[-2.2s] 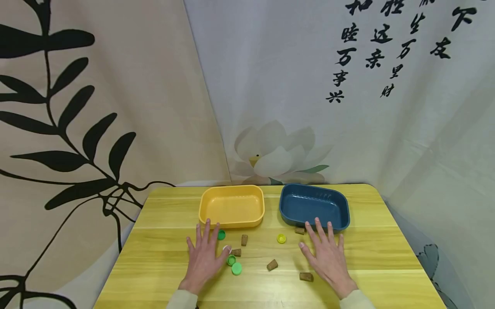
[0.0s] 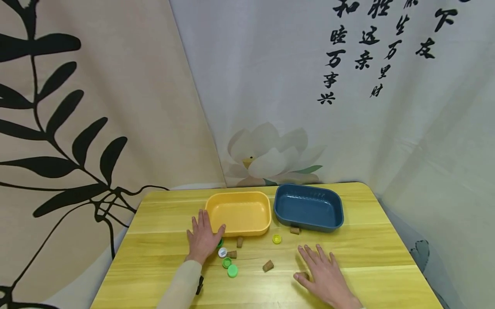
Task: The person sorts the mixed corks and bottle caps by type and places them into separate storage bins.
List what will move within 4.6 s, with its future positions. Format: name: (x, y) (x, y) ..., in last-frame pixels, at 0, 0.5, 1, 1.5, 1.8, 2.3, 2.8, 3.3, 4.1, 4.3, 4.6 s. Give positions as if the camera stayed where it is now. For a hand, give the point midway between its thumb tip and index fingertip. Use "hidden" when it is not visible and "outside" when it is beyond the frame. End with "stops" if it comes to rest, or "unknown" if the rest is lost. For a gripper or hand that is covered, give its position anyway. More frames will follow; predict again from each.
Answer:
brown cork: (302, 276) (302, 276) (299, 274) (288, 253) (278, 240) (260, 223) (253, 218) (253, 221) (254, 226) stops
right hand: (292, 260) (293, 275) (294, 275) (282, 254) (272, 240) (254, 222) (247, 219) (248, 220) (258, 248) (258, 254) (256, 260)

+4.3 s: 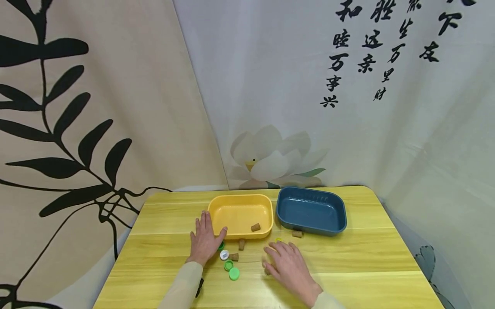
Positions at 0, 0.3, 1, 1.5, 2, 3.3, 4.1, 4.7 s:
brown cork: (268, 270) (268, 270) (269, 272) (270, 272) (270, 270) (270, 228) (258, 218) (256, 222)
right hand: (260, 256) (258, 263) (259, 273) (266, 274) (264, 271) (262, 228) (253, 219) (259, 217)

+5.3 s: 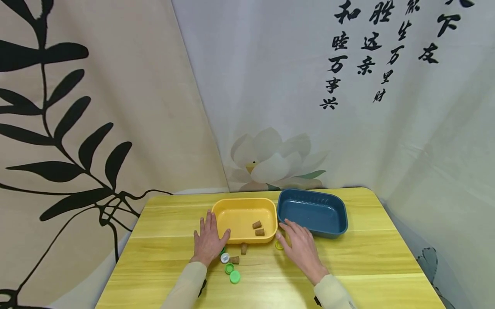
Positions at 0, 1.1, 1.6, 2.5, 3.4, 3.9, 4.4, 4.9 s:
brown cork: (234, 260) (234, 260) (234, 260) (234, 260) hidden hidden (238, 259) (239, 229)
right hand: (274, 229) (273, 246) (271, 247) (264, 243) (262, 242) unknown

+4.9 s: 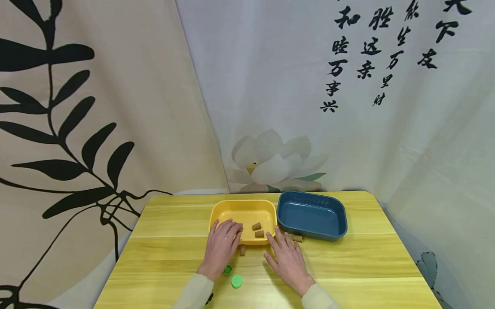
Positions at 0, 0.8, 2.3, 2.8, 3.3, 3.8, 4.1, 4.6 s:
dark blue plastic bin: (312, 215) (312, 215) (312, 216) (312, 219) (316, 227) stops
brown cork: (298, 239) (298, 239) (298, 239) (296, 243) (290, 256) (287, 259) stops
mint green bottle cap: (237, 281) (237, 281) (237, 281) (237, 281) (237, 281) (239, 283) (245, 278) (281, 247)
left hand: (237, 231) (240, 224) (219, 246) (213, 249) (229, 270) (237, 284) (243, 277) (278, 247)
right hand: (262, 243) (262, 243) (335, 218) (335, 225) (341, 233) (341, 235) unknown

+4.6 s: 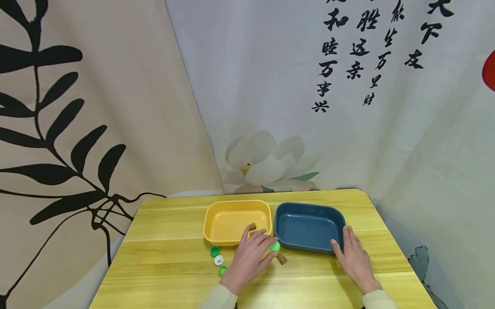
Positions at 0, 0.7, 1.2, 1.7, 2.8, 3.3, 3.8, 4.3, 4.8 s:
mint green bottle cap: (275, 246) (294, 229) (285, 239) stops
left hand: (272, 247) (292, 228) (289, 230) (268, 243) (231, 272) (224, 273) (220, 276) (238, 269) (269, 253)

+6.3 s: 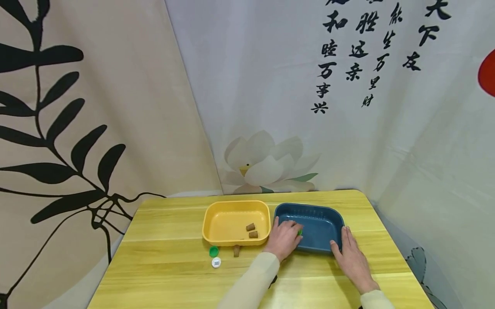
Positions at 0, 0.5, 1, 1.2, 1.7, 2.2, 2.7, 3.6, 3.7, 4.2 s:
white bottle cap: (216, 263) (216, 263) (216, 263) (216, 263) (216, 263) (216, 263) (217, 263) (224, 276) (226, 276) (232, 275)
left hand: (298, 232) (289, 236) (267, 247) (256, 254) (232, 265) (222, 267) (222, 271) (225, 276) stops

